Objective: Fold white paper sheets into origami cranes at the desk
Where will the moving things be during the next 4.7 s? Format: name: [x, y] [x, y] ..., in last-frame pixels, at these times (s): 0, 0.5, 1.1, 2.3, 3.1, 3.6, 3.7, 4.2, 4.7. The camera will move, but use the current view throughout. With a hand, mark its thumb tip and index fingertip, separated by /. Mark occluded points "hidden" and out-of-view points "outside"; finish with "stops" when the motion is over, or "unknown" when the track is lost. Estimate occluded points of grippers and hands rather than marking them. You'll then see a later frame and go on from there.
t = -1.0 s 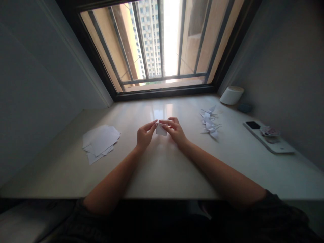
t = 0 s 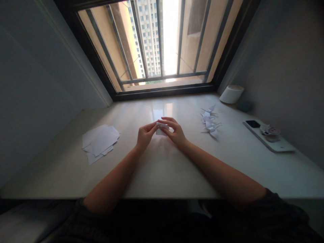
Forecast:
right hand: [161, 128]/[158, 121] [160, 130]/[157, 123] [160, 128]/[157, 124] [160, 130]/[164, 131] [163, 125]/[165, 119] [162, 125]/[162, 125] [162, 126]/[162, 125] [162, 126]/[161, 124] [162, 126]/[161, 123]

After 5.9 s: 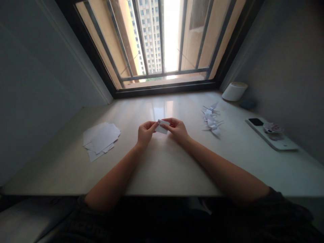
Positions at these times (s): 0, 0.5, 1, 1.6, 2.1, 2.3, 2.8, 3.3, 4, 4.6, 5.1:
left hand: [159, 122]/[159, 124] [159, 122]/[159, 124] [160, 123]/[160, 124] [162, 124]/[161, 127] [162, 124]/[162, 127] [161, 124]/[161, 127] [161, 124]/[161, 127] [163, 125]/[162, 129] [164, 129]/[163, 131] [160, 124]/[162, 127] [161, 124]/[161, 127]
right hand: [162, 125]/[162, 121] [162, 125]/[165, 128] [164, 123]/[167, 129] [163, 123]/[164, 127] [168, 118]/[167, 126] [167, 118]/[166, 125] [172, 115]/[169, 122] [166, 121]/[170, 129] [164, 122]/[167, 128] [161, 126]/[164, 127] [162, 126]/[164, 129]

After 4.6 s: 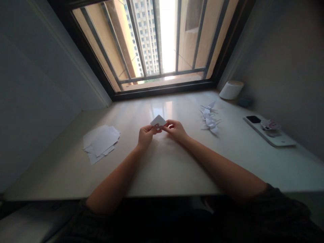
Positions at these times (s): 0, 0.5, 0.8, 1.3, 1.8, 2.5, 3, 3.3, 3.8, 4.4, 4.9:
small folded white paper: [158, 122] [158, 122] [158, 122] [156, 121] [159, 122] [159, 122] [158, 122] [159, 121] [158, 121] [158, 122] [162, 128]
left hand: [159, 125]/[161, 127] [159, 124]/[160, 127] [159, 124]/[161, 127] [157, 123]/[158, 125] [156, 122]/[159, 126] [153, 121]/[156, 126] [152, 121]/[156, 126] [155, 121]/[156, 126] [156, 122]/[157, 127] [157, 124]/[157, 128] [159, 128]/[157, 132]
right hand: [160, 127]/[163, 128] [161, 127]/[163, 130] [163, 124]/[163, 130] [161, 125]/[162, 128] [161, 125]/[163, 129] [161, 125]/[162, 129] [161, 125]/[163, 129] [162, 125]/[164, 128] [164, 123]/[163, 128] [162, 125]/[166, 113] [163, 126]/[161, 119]

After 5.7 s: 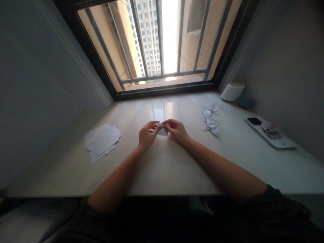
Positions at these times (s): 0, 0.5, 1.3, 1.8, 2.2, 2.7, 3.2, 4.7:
small folded white paper: [163, 130] [157, 123] [158, 122] [158, 122] [159, 123] [162, 125] [161, 123] [160, 121]
left hand: [162, 126]/[160, 124] [153, 120]/[153, 123] [157, 122]/[155, 121] [155, 121]/[154, 121] [156, 122]/[156, 121] [160, 125]/[160, 124] [160, 124]/[156, 118] [160, 125]/[158, 120]

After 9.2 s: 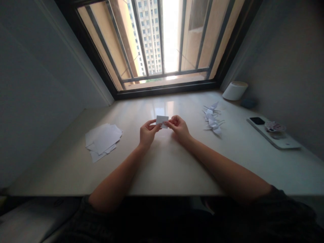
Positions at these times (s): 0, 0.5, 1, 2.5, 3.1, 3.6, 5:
left hand: [162, 124]/[159, 121] [163, 125]/[159, 121] [161, 124]/[158, 121] [162, 124]/[162, 124] [159, 123]/[152, 116] [167, 130]/[163, 119] [161, 123]/[162, 120]
right hand: [166, 123]/[172, 122] [165, 125]/[173, 122] [166, 123]/[173, 123] [170, 122]/[169, 123] [165, 123]/[163, 120] stops

